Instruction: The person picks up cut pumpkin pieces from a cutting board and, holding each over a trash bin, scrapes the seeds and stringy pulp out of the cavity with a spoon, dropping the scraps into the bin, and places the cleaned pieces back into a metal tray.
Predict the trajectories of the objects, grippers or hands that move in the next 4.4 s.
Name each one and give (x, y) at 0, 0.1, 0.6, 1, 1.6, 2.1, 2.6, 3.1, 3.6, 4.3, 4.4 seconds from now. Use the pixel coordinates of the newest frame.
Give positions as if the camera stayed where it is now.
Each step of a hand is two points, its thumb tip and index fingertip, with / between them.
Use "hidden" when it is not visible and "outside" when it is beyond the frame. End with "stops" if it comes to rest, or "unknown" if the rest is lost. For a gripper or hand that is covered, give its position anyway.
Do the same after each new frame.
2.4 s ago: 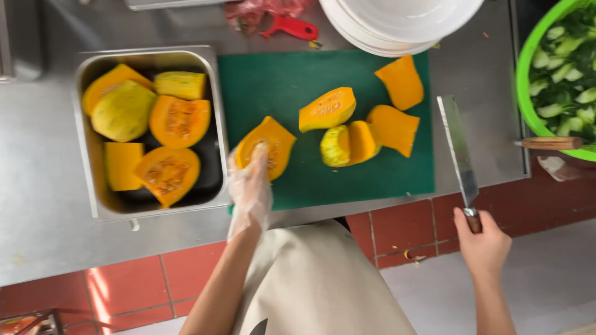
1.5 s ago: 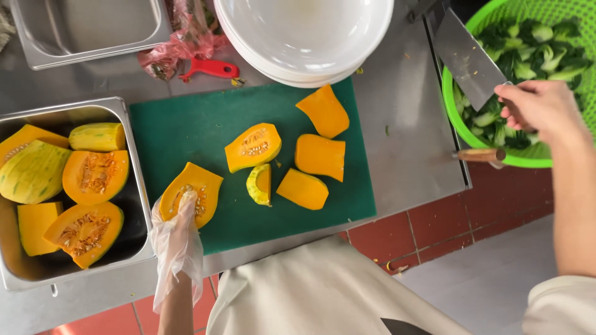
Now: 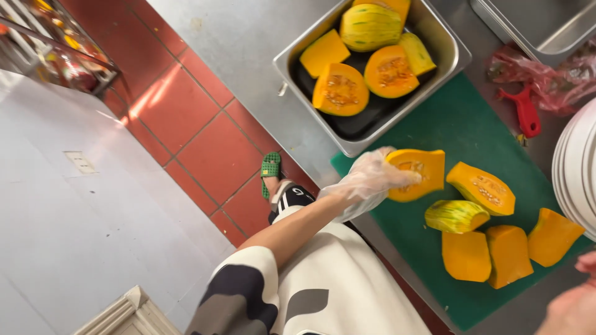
seeded orange pumpkin half: (415, 174) (376, 175) (174, 77) (114, 21) outside outside outside outside outside outside outside
metal spoon: (283, 88) (283, 88) (283, 88) (283, 88) outside outside outside outside outside outside outside
left hand: (415, 180)/(408, 163) (368, 179)/(379, 162) (162, 78)/(179, 63) outside outside outside outside outside outside outside outside
right hand: (595, 276)/(579, 272) (585, 243)/(570, 232) (284, 88)/(288, 90) (273, 77)/(267, 76) outside outside outside outside outside outside outside

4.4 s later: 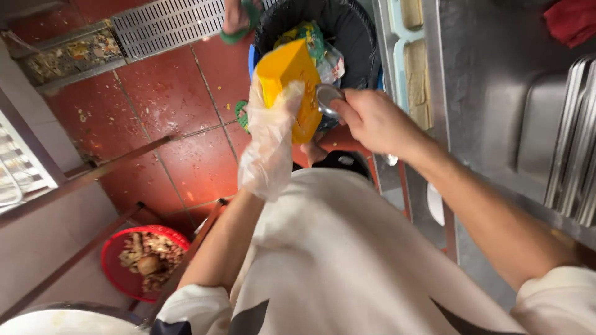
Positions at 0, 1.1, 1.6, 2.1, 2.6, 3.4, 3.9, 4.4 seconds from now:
seeded orange pumpkin half: (290, 89) (289, 76) (299, 110) (290, 108) (283, 99) (308, 103) (309, 91) (305, 108)
metal spoon: (333, 103) (353, 69) (335, 55) (337, 53) (324, 38) (305, 57) (304, 61) (302, 65)
left hand: (296, 84)/(280, 61) (267, 82)/(281, 59) (248, 95)/(277, 91) (279, 96)/(271, 53) (237, 86)/(262, 47) (272, 83)/(298, 64) (303, 91)/(291, 61) (296, 113)/(294, 68)
right hand: (335, 102)/(344, 114) (351, 66)/(344, 74) (330, 60)/(323, 43) (341, 62)/(340, 57) (315, 42)/(333, 43) (313, 64)/(326, 61) (320, 52)/(338, 55) (311, 71)/(330, 59)

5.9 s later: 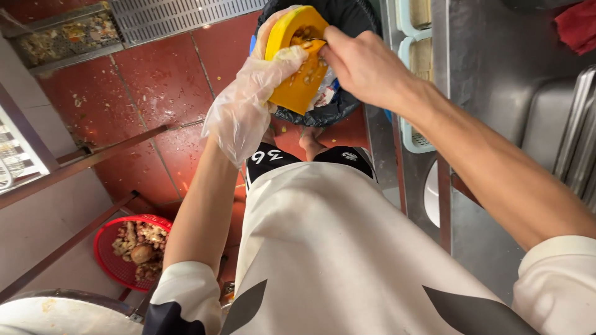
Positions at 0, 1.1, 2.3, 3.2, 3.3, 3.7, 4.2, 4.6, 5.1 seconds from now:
seeded orange pumpkin half: (298, 60) (286, 56) (294, 18) (301, 12) (304, 12) (297, 7) (296, 13) (293, 17) (279, 11)
metal spoon: (317, 45) hidden hidden hidden hidden outside (314, 5) (313, 10) (312, 15)
left hand: (300, 55)/(295, 16) (277, 95)/(277, 98) (302, 48)/outside (308, 40)/outside (312, 40)/outside (301, 37)/outside (302, 41)/outside (301, 43)/outside (298, 45)/outside
right hand: (324, 52)/(330, 49) (320, 44)/(318, 23) (336, 19)/outside (334, 9)/outside (337, 9)/outside outside (324, 19)/(324, 5) (313, 9)/(325, 9) (305, 7)/(320, 20)

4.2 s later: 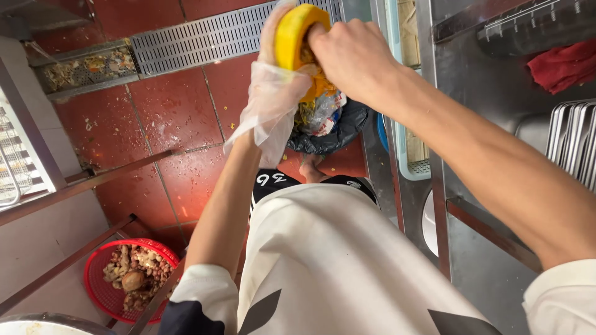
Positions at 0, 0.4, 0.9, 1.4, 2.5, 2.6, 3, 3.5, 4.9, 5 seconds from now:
seeded orange pumpkin half: (304, 51) (302, 54) (290, 49) (296, 69) (298, 91) (297, 92) (284, 107) (288, 117) (292, 152) (292, 152)
metal spoon: (319, 45) (318, 49) (317, 53) (335, 95) (333, 139) (331, 140) (314, 147) (316, 157) (289, 149) (289, 147)
left hand: (309, 74)/(292, 24) (307, 76)/(283, 32) (305, 77)/(271, 22) (297, 65)/(283, 29) (305, 104)/(295, 96) (298, 106)/(293, 105) (275, 114)/(272, 101) (292, 125)/(277, 94) (279, 118)/(303, 122) (279, 120)/(300, 119)
right hand: (328, 57)/(329, 46) (319, 49)/(329, 49) (311, 47)/(324, 57) (311, 71)/(320, 95) (315, 118)/(319, 138) (314, 121)/(318, 140) (305, 127)/(305, 148) (299, 140)/(305, 159) (311, 139)/(311, 133) (309, 138)/(310, 133)

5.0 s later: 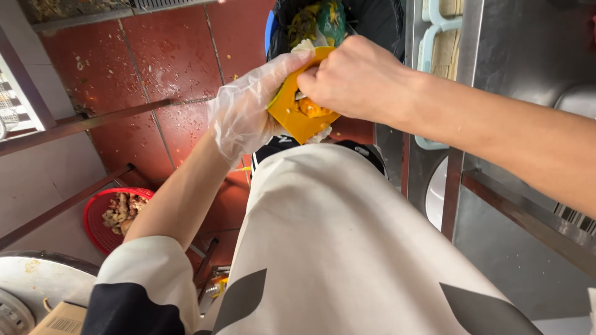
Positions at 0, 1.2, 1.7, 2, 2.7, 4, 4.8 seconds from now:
seeded orange pumpkin half: (305, 98) (316, 35) (321, 14) (325, 5) outside (331, 9) outside
metal spoon: (301, 95) (316, 24) (336, 7) hidden hidden hidden hidden
left hand: (295, 54)/(318, 59) (319, 50)/outside outside outside outside outside outside
right hand: (325, 87)/(326, 80) (346, 24)/(343, 11) (361, 7)/outside (368, 12)/outside outside outside outside

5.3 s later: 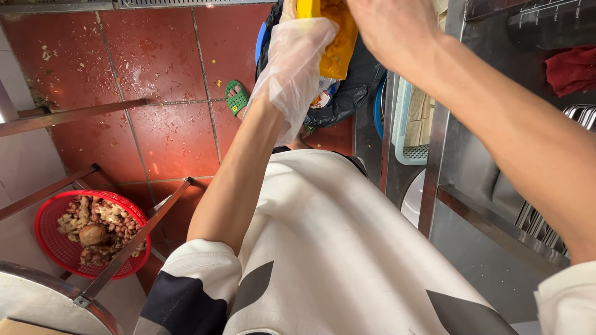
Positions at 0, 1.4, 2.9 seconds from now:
seeded orange pumpkin half: (332, 33) (332, 22) (323, 25)
left hand: (329, 31)/outside (336, 33)/outside (315, 14)/outside

